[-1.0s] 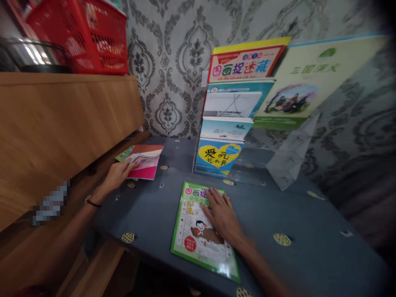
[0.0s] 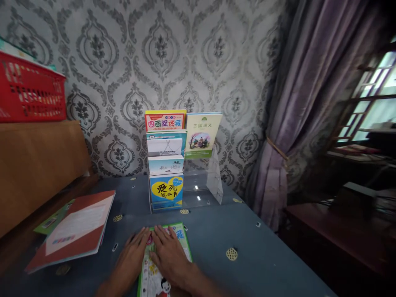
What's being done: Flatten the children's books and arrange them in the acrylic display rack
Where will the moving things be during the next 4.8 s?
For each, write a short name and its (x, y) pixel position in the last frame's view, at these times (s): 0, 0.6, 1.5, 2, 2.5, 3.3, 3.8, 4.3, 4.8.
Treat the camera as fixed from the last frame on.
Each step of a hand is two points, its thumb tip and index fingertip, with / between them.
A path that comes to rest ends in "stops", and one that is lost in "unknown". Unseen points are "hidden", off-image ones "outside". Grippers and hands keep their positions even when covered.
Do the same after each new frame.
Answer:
reddish-brown picture book: (77, 229) (77, 229) (82, 196) (68, 180) (67, 178) (65, 176) (71, 201) (76, 224) (70, 232)
bunch of books with pink top cover: hidden hidden (82, 199) (65, 190) (63, 191) (60, 191) hidden hidden hidden
left hand: (136, 249)/(151, 234) (141, 250)/(152, 233) (68, 206)/(68, 199) (50, 191)/(51, 186) unknown
right hand: (149, 252)/(150, 232) (166, 251)/(169, 231) (166, 248)/(169, 231) (166, 248)/(168, 231) (166, 248)/(169, 231) (166, 248)/(169, 231) (165, 248)/(169, 231) (166, 248)/(169, 231) (164, 251)/(163, 234)

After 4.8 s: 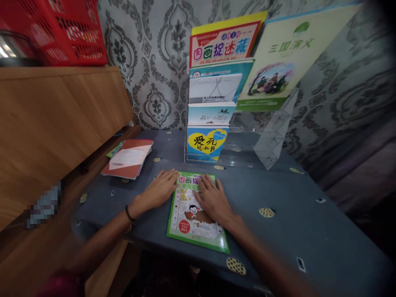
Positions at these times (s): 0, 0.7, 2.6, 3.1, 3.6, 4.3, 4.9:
green picture puzzle book: (198, 210) (198, 210) (197, 205) (196, 210) (206, 210) (215, 181) (210, 211)
left hand: (175, 185)/(179, 176) (178, 184)/(182, 177) (183, 200)/(184, 188) (186, 194)/(183, 191) (189, 187)/(189, 183) (196, 176)/(197, 171) (202, 223)/(220, 219)
right hand: (195, 190)/(196, 180) (184, 189)/(189, 176) (207, 216)/(203, 204) (200, 233)/(203, 205) (230, 186)/(217, 182) (236, 176)/(225, 171) (237, 198)/(228, 193)

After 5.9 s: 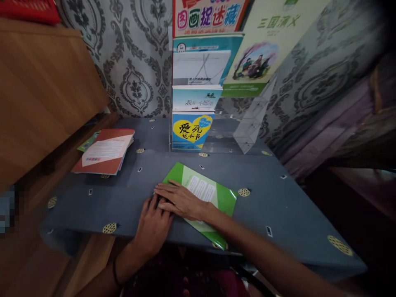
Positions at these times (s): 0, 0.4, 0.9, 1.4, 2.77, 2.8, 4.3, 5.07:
green picture puzzle book: (199, 200) (198, 201) (199, 203) (204, 204) (210, 207) stops
left hand: (169, 211)/(171, 203) (170, 210)/(171, 203) (166, 197)/(168, 197) (169, 184)/(168, 186) (174, 175)/(182, 167) (174, 175)/(182, 167) (203, 196)/(209, 187) (207, 207)/(210, 201)
right hand: (158, 205)/(153, 191) (159, 200)/(154, 189) (167, 186)/(163, 177) (171, 179)/(169, 169) (184, 185)/(188, 169) (185, 186)/(189, 170) (197, 215)/(205, 188) (205, 248)/(198, 216)

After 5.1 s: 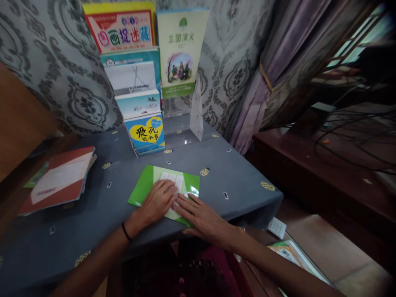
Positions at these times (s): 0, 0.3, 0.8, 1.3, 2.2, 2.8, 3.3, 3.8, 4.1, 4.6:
green picture puzzle book: (166, 194) (166, 193) (159, 190) (163, 169) (167, 158) (188, 117) (199, 33) (197, 45) (193, 50) (189, 66)
left hand: (175, 195)/(178, 190) (175, 220)/(179, 196) (165, 196)/(173, 194) (146, 172)/(151, 177) (150, 166)/(145, 171) (165, 124)/(161, 127) (170, 18)/outside (172, 31)/outside (169, 42)/outside (166, 56)/(177, 26)
right hand: (183, 232)/(170, 207) (184, 229)/(172, 210) (186, 194)/(182, 187) (177, 170)/(174, 167) (181, 155)/(180, 154) (200, 119)/(196, 116) (217, 44)/(216, 36) (211, 51)/(212, 45) (206, 58)/(206, 51) (198, 72)/(200, 64)

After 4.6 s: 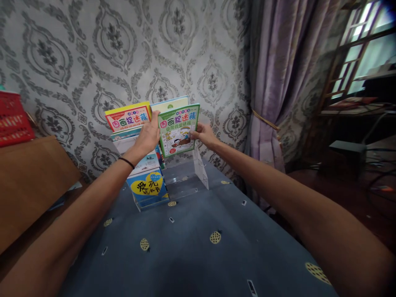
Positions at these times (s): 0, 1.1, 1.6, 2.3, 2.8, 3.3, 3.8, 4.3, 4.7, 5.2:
green picture puzzle book: (178, 131) (178, 141) (177, 141) (177, 140) (177, 140) (177, 140) (178, 140) (178, 141) (179, 142) (180, 144)
left hand: (157, 130)/(163, 113) (159, 126)/(162, 126) (158, 126)/(163, 123) (156, 127)/(160, 126) (154, 123)/(157, 123) (158, 127)/(159, 127) (162, 128)/(162, 130) (166, 131)/(165, 132) (167, 133)/(166, 136) (166, 135)/(169, 137)
right hand: (188, 133)/(189, 128) (191, 139)/(191, 137) (190, 138)/(192, 132) (190, 141)/(187, 131) (191, 140)/(187, 130) (188, 140)/(184, 129) (190, 141)/(187, 131) (194, 142)/(189, 135) (197, 144)/(191, 137) (197, 144)/(194, 139)

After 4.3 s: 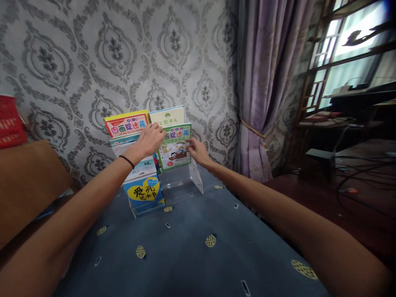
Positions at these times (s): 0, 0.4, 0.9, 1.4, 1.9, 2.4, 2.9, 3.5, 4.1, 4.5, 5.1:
reddish-brown picture book: hidden hidden hidden hidden (41, 255) (41, 255) (39, 251) (39, 251) (127, 278) (156, 281) (163, 261)
left hand: (164, 137)/(163, 139) (165, 139)/(164, 142) (164, 142)/(166, 143) (162, 139)/(165, 133) (134, 209)/(138, 207) (84, 241)/(89, 235) (55, 283)/(54, 251) (30, 282)/(46, 271) (167, 273)/(169, 257) (150, 242)/(154, 230) (142, 254)/(143, 255)
right hand: (190, 149)/(184, 141) (192, 150)/(187, 144) (192, 151)/(189, 145) (191, 147)/(192, 139) (190, 157)/(192, 150) (179, 190)/(183, 185) (168, 234)/(171, 233) (168, 243)/(168, 244) (165, 240)/(166, 239) (171, 263)/(165, 234) (160, 235)/(151, 232)

